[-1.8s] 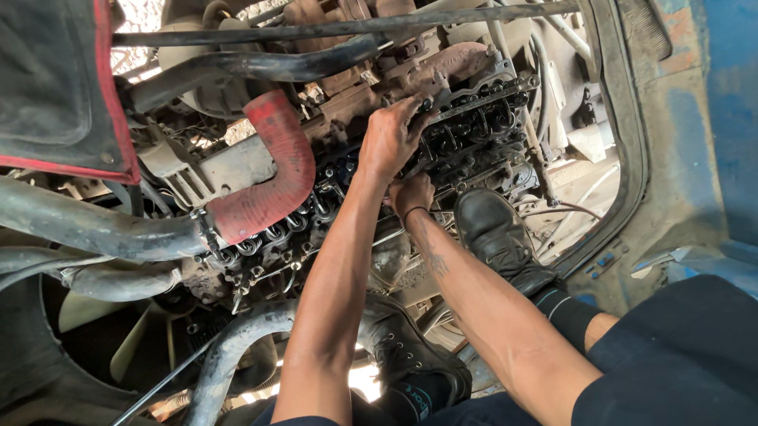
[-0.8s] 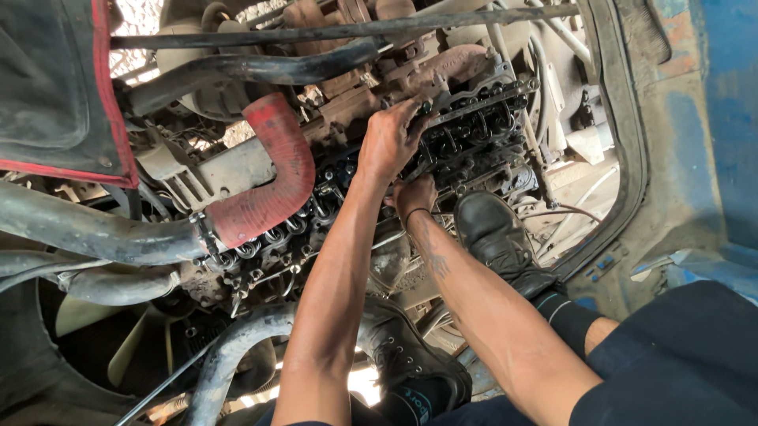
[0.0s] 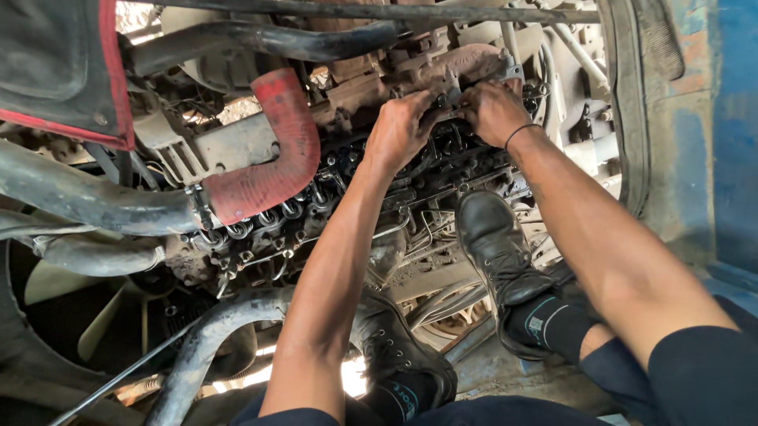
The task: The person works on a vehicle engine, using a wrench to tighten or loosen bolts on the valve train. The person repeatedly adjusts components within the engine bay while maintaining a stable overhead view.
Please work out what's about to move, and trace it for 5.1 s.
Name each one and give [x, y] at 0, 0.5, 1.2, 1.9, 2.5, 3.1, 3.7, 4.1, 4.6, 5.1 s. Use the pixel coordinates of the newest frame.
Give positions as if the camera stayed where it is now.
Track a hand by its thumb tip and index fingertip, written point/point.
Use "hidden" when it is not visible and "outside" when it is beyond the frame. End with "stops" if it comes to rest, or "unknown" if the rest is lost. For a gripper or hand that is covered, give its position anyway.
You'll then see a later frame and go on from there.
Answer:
silver combination wrench: [491, 103] [487, 106] [469, 132] [511, 110] [481, 132] [475, 104] [463, 117] [475, 107] [474, 110] [485, 153]
left hand: [442, 115]/[443, 91] [444, 115]/[446, 88] [448, 115]/[444, 90] [448, 112]/[444, 89] [446, 111]/[440, 88] [439, 100]/[434, 77] [469, 139]/[473, 98] [496, 130]/[493, 93] [494, 137]/[491, 114] [416, 150]/[415, 141]
right hand: [464, 116]/[461, 107] [468, 118]/[465, 100] [468, 132]/[465, 117] [462, 116]/[474, 103] [464, 130]/[474, 123] [469, 109]/[473, 90] [501, 118]/[502, 93] [506, 108]/[502, 88] [503, 131]/[505, 102] [515, 151]/[518, 150]

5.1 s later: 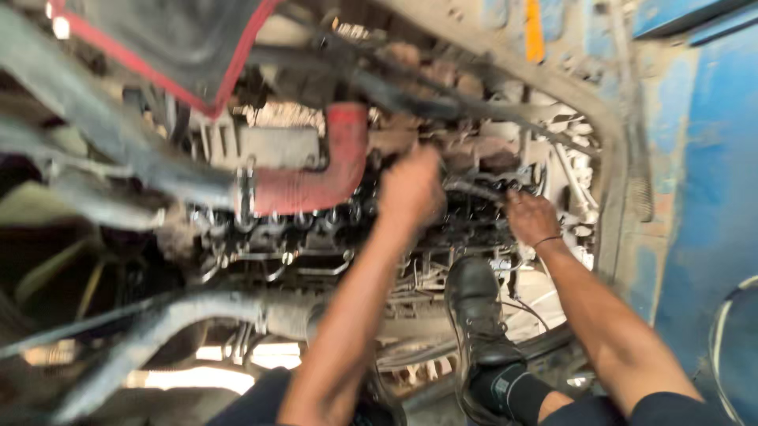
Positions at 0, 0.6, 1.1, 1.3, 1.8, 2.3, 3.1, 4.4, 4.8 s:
silver combination wrench: [486, 194] [464, 176] [488, 130] hidden hidden hidden hidden hidden hidden
green-handled screwdriver: hidden [305, 127] [304, 127] [307, 128] [308, 127] [338, 164] [372, 204] stops
metal feeler gauge: [389, 206] [389, 206] [389, 206] [389, 206] [389, 206] [411, 207] [397, 208] [406, 205] [403, 207]
left hand: [428, 176]/[429, 167] [334, 94]/[317, 80] [333, 101]/[315, 81] [336, 98]/[321, 88] [343, 106]/[322, 84] [378, 206]/[381, 200] [376, 211]/[374, 206] [380, 206]/[372, 202] [380, 207]/[371, 201]
right hand: [510, 199]/[512, 198] [474, 182]/[488, 198] [501, 138]/[498, 148] [560, 40]/[564, 11] [440, 165]/[431, 172] [424, 197]/[421, 198] [420, 197]/[418, 202] [439, 184]/[451, 187] [442, 187]/[449, 183]

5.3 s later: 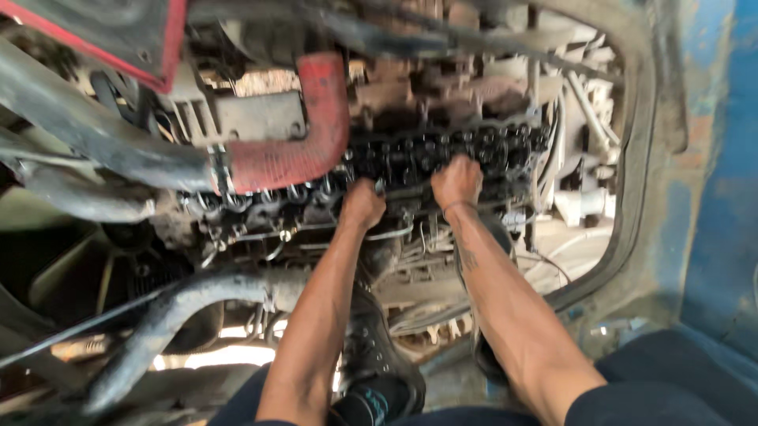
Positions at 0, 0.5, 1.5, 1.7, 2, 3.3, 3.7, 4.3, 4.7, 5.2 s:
green-handled screwdriver: [379, 186] [381, 189] [383, 186] [383, 185] [377, 186] [376, 180] [373, 175] [330, 149] [383, 178] [407, 194]
metal feeler gauge: [410, 191] hidden hidden hidden hidden [459, 111] [436, 123] [329, 179] [416, 185] [424, 174]
left hand: [385, 195]/[377, 188] [383, 195]/[376, 192] [385, 195]/[376, 190] [385, 196]/[376, 190] [375, 199]/[373, 195] [376, 195]/[372, 190] [364, 193]/[362, 184] [360, 146]/[370, 167] [405, 175]/[406, 185] [428, 182]/[439, 184]
right hand: [444, 171]/[450, 171] [432, 129]/[445, 112] [455, 130]/[474, 129] [453, 119]/[473, 122] [460, 110]/[481, 115] [469, 114]/[486, 114] [451, 156]/[458, 139] [433, 102]/[438, 98] [462, 150]/[460, 158] [453, 144]/[445, 152]

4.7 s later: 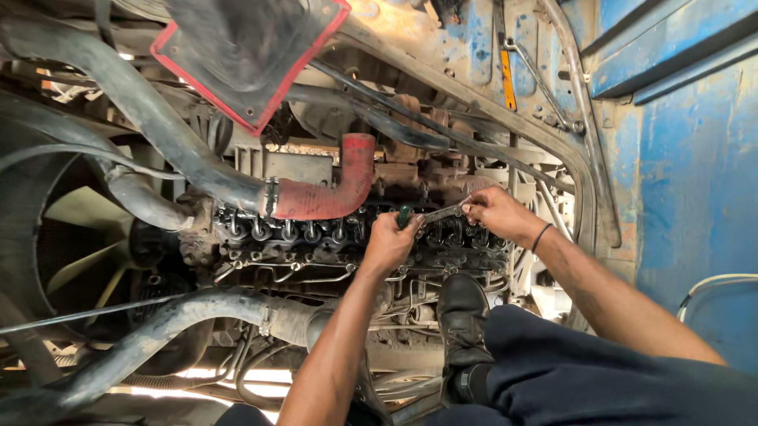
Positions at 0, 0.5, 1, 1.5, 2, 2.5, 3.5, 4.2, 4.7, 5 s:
green-handled screwdriver: [403, 219] [420, 235] [430, 240] [428, 239] [414, 235] [418, 241] [421, 239] [399, 200] [441, 162] [525, 70]
metal feeler gauge: [441, 214] [443, 211] [452, 217] [451, 221] [440, 218] [442, 220] [442, 215] [515, 61] [518, 69] [518, 69]
left hand: [421, 219]/[419, 228] [438, 227]/[445, 232] [459, 240]/[450, 234] [460, 245]/[449, 236] [433, 232]/[439, 234] [437, 238]/[438, 235] [440, 238]/[438, 235] [405, 202]/[407, 201] [435, 149]/[437, 142] [420, 150]/[417, 142]
right hand: [465, 209]/[462, 215] [459, 203]/[452, 208] [449, 210]/[455, 204] [449, 214]/[445, 217] [464, 212]/[454, 214] [445, 222]/[442, 221] [438, 219]/[435, 217] [519, 79]/[530, 66] [452, 169]/[443, 163] [515, 81]/[520, 75]

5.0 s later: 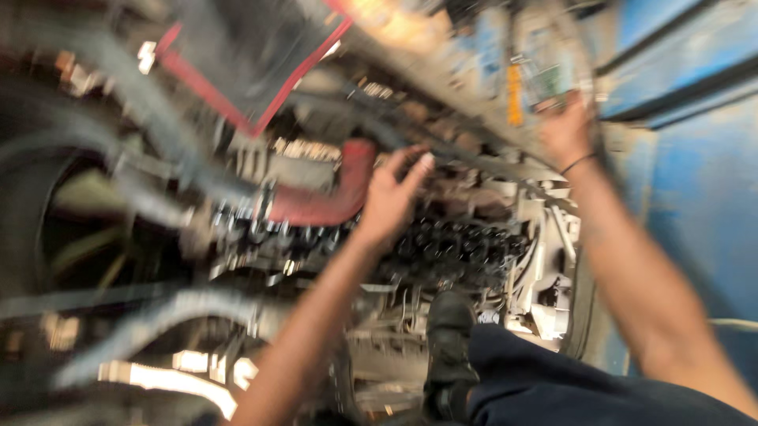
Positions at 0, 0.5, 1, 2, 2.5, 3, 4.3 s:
left hand: [428, 162]/[428, 152] [310, 165]/[306, 162] [292, 169]/[279, 153] [192, 210]/[188, 213] [252, 204]/[241, 205] [252, 197]/[240, 195] [239, 203]/[226, 209]
right hand: [540, 98]/[547, 93] [577, 105]/[593, 90] [562, 165]/[564, 160] [483, 127]/[489, 108] [468, 190]/[472, 172] [477, 219]/[479, 197] outside

